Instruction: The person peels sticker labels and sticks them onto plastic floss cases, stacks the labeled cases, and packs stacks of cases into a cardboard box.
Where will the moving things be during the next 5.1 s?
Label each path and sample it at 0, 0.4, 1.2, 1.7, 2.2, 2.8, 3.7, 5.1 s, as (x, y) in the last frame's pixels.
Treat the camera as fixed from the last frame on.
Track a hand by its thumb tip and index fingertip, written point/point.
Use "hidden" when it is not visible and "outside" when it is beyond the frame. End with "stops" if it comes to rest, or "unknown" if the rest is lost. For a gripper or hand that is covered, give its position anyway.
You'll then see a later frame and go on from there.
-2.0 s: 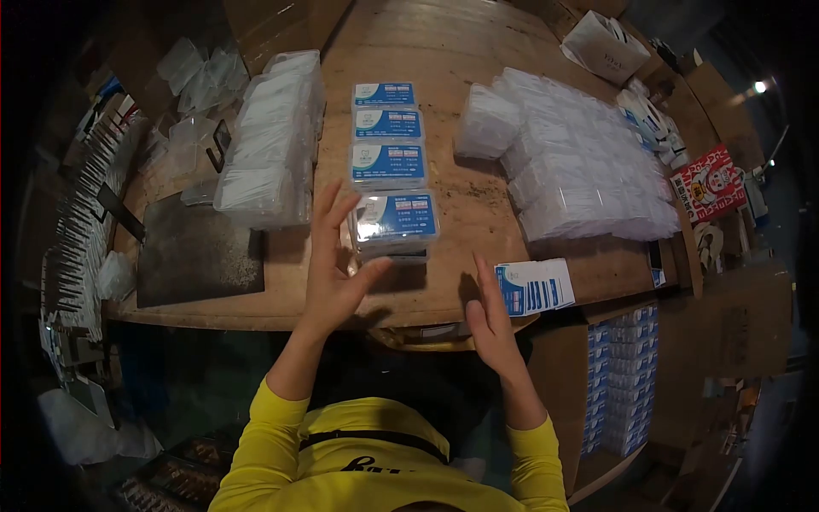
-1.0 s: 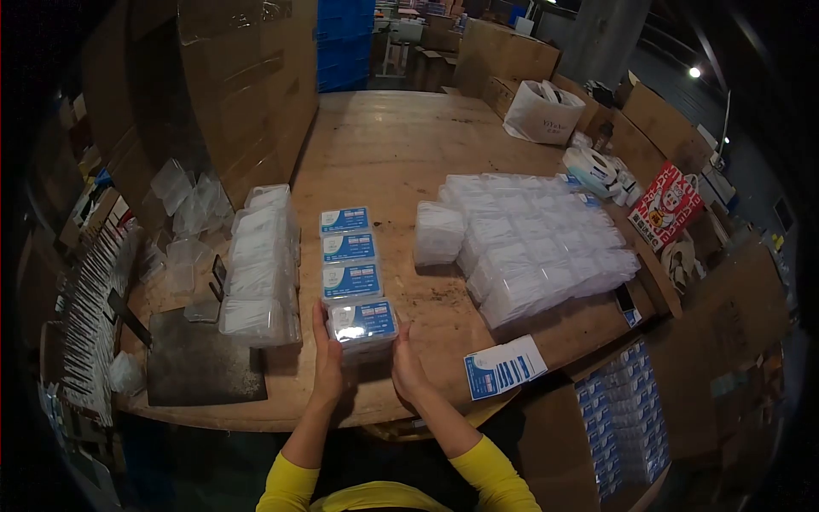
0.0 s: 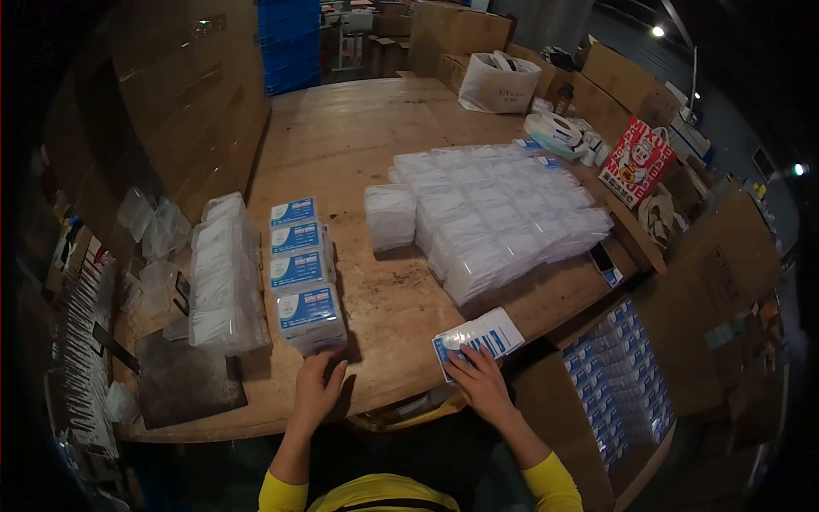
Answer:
clear plastic floss case: (389, 201) (389, 201) (389, 201) (389, 201) (389, 201) (389, 201) (415, 368) (347, 379)
blue and white sticker label: (454, 353) (455, 349) (450, 363) (424, 388) (485, 390) (468, 377) (447, 377) (348, 379)
left hand: (342, 366)/(336, 354) (389, 390)/(395, 382) (426, 385)/(433, 387) (419, 412)/(424, 410) (405, 429)/(402, 423) (418, 284)/(415, 248) (412, 396)/(411, 355) (354, 402)/(342, 383)
right hand: (452, 384)/(445, 364) (450, 377)/(448, 372) (438, 395)/(438, 382) (443, 418)/(444, 408) (506, 395)/(501, 390) (490, 382)/(483, 379) (464, 395)/(448, 387) (440, 398)/(435, 363)

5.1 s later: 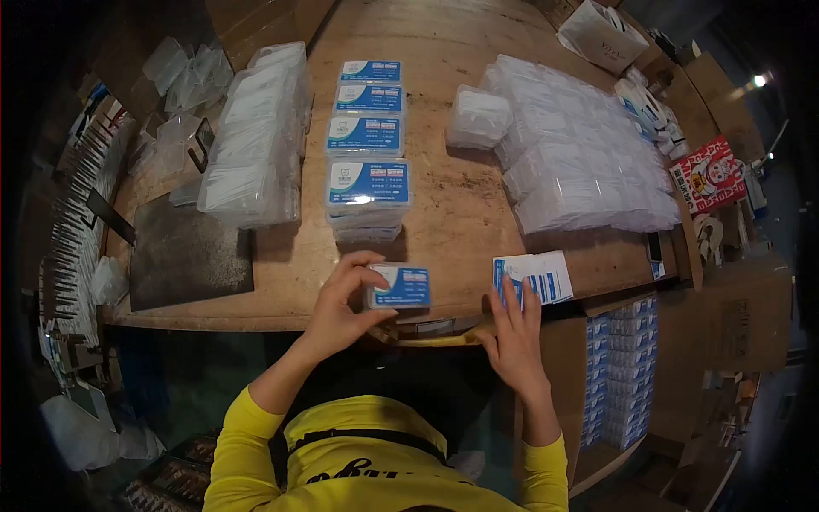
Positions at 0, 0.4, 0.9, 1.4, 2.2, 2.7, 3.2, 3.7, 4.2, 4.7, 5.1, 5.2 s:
clear plastic floss case: (398, 287) (370, 255) (371, 243) (371, 243) (371, 243) (371, 243) (371, 243) (371, 243) (371, 243) hidden hidden hidden
clear plastic floss case: (482, 109) (482, 109) (482, 109) (482, 109) (482, 109) (491, 109) (502, 195) (483, 308) (474, 306) (366, 239) stops
blue and white sticker label: (401, 287) (371, 255) (371, 241) (371, 241) (371, 241) (371, 241) (371, 241) (371, 241) (371, 241) hidden hidden hidden
blue and white sticker label: (509, 280) (508, 284) (476, 292) (454, 294) (529, 314) (529, 302) (539, 291) (488, 309) (478, 307) (369, 239) (364, 233) (364, 233)
blue and white sticker label: hidden hidden hidden (511, 279) (511, 279) (511, 279) (511, 279) (511, 279) (511, 279) (511, 279) (493, 293) (482, 296)
left hand: (390, 314)/(384, 288) (359, 280)/(351, 255) (460, 333)/(465, 328) (456, 334)/(461, 328) (417, 350)/(415, 340) (489, 133)/(481, 92) (496, 215)/(497, 182) (472, 341)/(468, 273) (464, 340)/(456, 271) (366, 267)/(354, 244) (425, 320)/(424, 301) (453, 336)/(457, 329)
right hand: (482, 331)/(492, 291) (509, 318)/(505, 298) (488, 322)/(481, 304) (474, 331)/(476, 320) (543, 333)/(544, 319) (551, 320)/(543, 311) (553, 317)/(549, 295) (506, 335)/(484, 319) (498, 336)/(472, 316) (501, 320)/(515, 283) (507, 320)/(497, 299) (499, 322)/(487, 301)

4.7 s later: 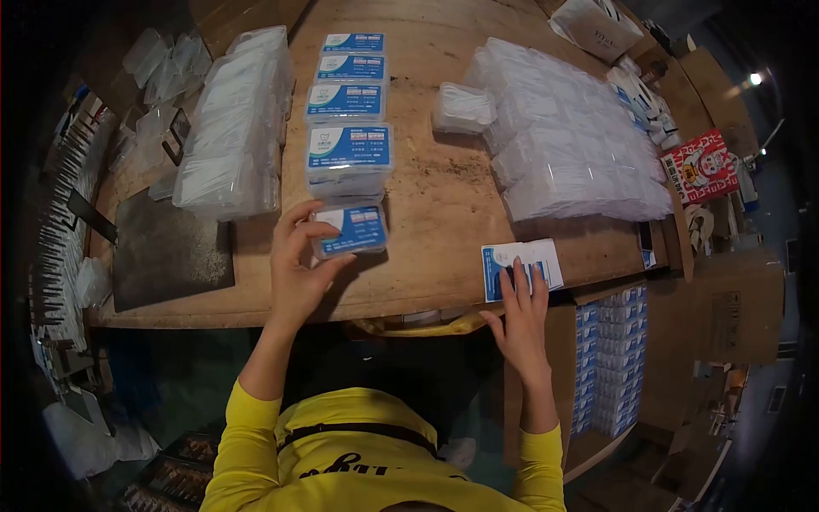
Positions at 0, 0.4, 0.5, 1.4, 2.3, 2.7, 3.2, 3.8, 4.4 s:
clear plastic floss case: (466, 104) (466, 104) (466, 104) (466, 104) (475, 103) (476, 137) (470, 298) (464, 297) (347, 215)
blue and white sticker label: (499, 271) (481, 284) (470, 288) (455, 306) (524, 312) (531, 294) (474, 299) (468, 299) (347, 214)
left hand: (349, 259)/(335, 235) (411, 313)/(409, 293) (441, 329)/(445, 321) (427, 345)/(438, 337) (474, 121)/(463, 82) (477, 166)/(477, 130) (456, 336)/(451, 262) (451, 335)/(443, 259) (333, 241)/(324, 217)
right hand: (490, 310)/(504, 273) (496, 311)/(486, 290) (488, 313)/(476, 292) (470, 335)/(469, 322) (539, 325)/(532, 318) (543, 317)/(540, 297) (493, 325)/(471, 310) (487, 328)/(462, 309) (494, 311)/(499, 278)

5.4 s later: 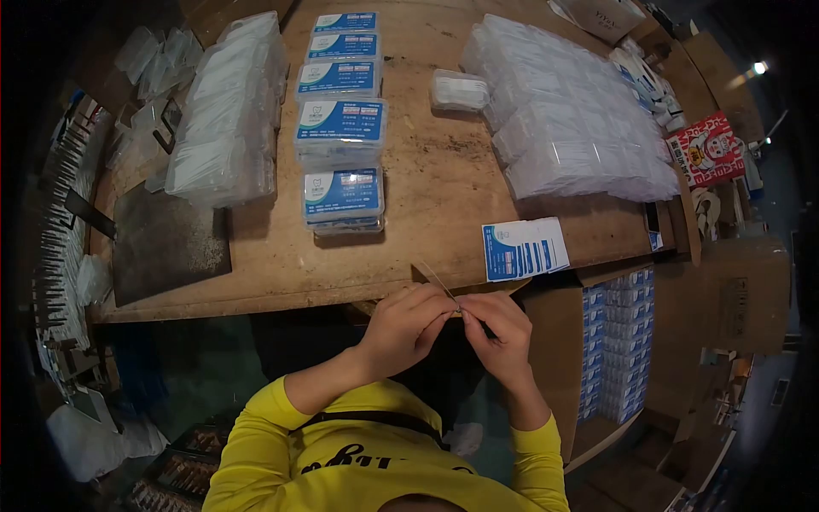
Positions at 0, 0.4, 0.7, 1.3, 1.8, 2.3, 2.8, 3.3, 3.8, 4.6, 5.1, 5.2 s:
clear plastic floss case: (459, 88) (459, 88) (459, 88) (469, 89) (482, 259) (474, 281) (472, 279) (347, 187) stops
blue and white sticker label: (438, 284) (519, 296) (518, 294) (532, 282) (513, 270) (480, 280) (476, 279) (348, 186) stops
blue and white sticker label: (502, 252) (502, 252) (502, 252) (502, 252) (502, 252) (502, 252) (502, 252) (501, 251) (469, 277) (481, 294) (521, 289) (527, 286)
left hand: (443, 318)/(454, 308) (418, 319)/(419, 314) (440, 325)/(436, 314) (467, 101)/(459, 74) (467, 293)/(482, 244) (456, 317)/(449, 234) (457, 321)/(450, 245) (332, 222)/(324, 194) (452, 315)/(461, 315) (438, 331)/(444, 324) (481, 314)/(479, 297) (506, 233)/(508, 204)
right hand: (465, 313)/(467, 302) (537, 305)/(534, 295) (538, 304)/(539, 289) (555, 298)/(545, 287) (526, 302)/(513, 281) (498, 317)/(473, 295) (489, 311)/(469, 291) (494, 290)/(509, 252) (486, 301)/(471, 281) (501, 314)/(497, 305) (541, 302)/(540, 288) (542, 300)/(537, 290)

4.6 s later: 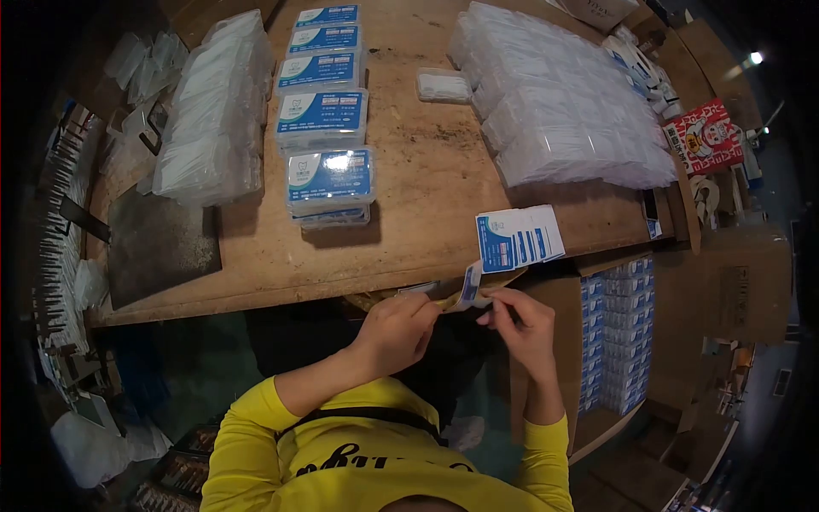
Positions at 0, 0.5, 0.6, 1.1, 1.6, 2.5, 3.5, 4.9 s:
row of stacked labeled floss cases: (321, 79) (321, 79) (321, 79) (321, 79) (321, 79) (321, 79) (321, 79) (364, 75)
clear plastic floss case: (444, 86) (444, 86) (444, 86) (449, 88) (471, 255) (444, 274) (332, 171) (419, 167)
blue and white sticker label: (471, 284) (514, 278) (520, 275) (526, 272) (495, 260) (448, 273) (335, 169) (427, 163)
left hand: (428, 323)/(434, 316) (473, 305)/(470, 288) (495, 220)/(496, 191) (448, 107)/(437, 72) (462, 285)/(465, 245) (436, 321)/(417, 235) (239, 177)/(256, 143) (301, 54)/(337, 53)
right hand: (494, 305)/(489, 295) (535, 292)/(534, 277) (536, 290)/(531, 280) (547, 288)/(538, 281) (512, 289)/(497, 271) (478, 305)/(447, 288) (382, 263)/(386, 229) (430, 197)/(404, 196)

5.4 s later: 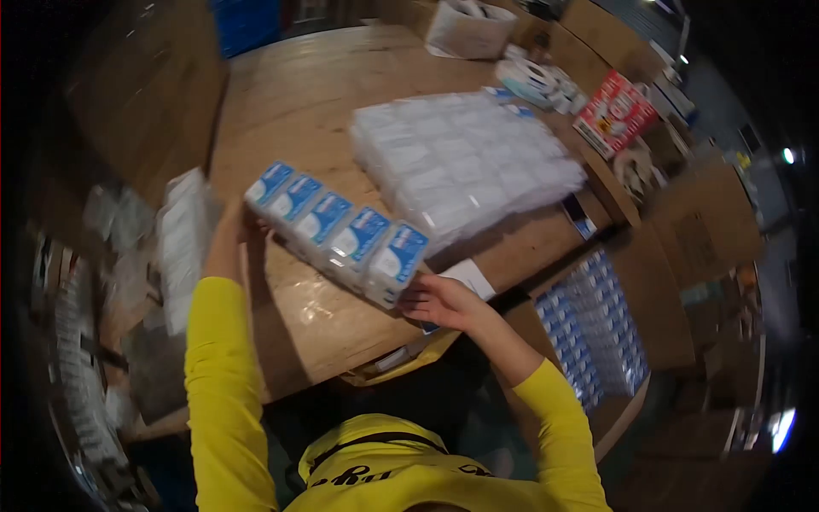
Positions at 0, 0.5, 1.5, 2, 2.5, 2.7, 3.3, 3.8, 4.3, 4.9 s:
row of stacked labeled floss cases: (328, 230) (312, 227) (480, 305) (612, 358) (604, 371) (603, 370) (604, 379) (608, 378) (623, 371) (623, 371)
clear plastic floss case: (399, 255) (363, 254) (543, 328) (635, 384) (620, 397) (617, 396) (620, 404) (623, 401) (622, 402) hidden
blue and white sticker label: (401, 253) (364, 254) (544, 327) (636, 384) (621, 397) (617, 396) (620, 404) (623, 401) (622, 401) hidden
left hand: (246, 185)/(267, 199) (247, 169)/(256, 178) (362, 202)/(372, 227) (593, 301)/(593, 320) (594, 328)/(595, 339) (596, 331)/(597, 341) (592, 333)/(590, 347) (593, 331)/(592, 343) (624, 326)/(623, 343) (625, 450)/(656, 426)
right hand: (415, 278)/(400, 287) (411, 250)/(396, 267) (548, 301)/(525, 302) (632, 380)/(625, 372) (621, 394)/(616, 390) (614, 399)/(612, 392) (611, 406)/(613, 395) (606, 392)/(607, 378) (601, 393)/(601, 382) (520, 341)/(515, 322)

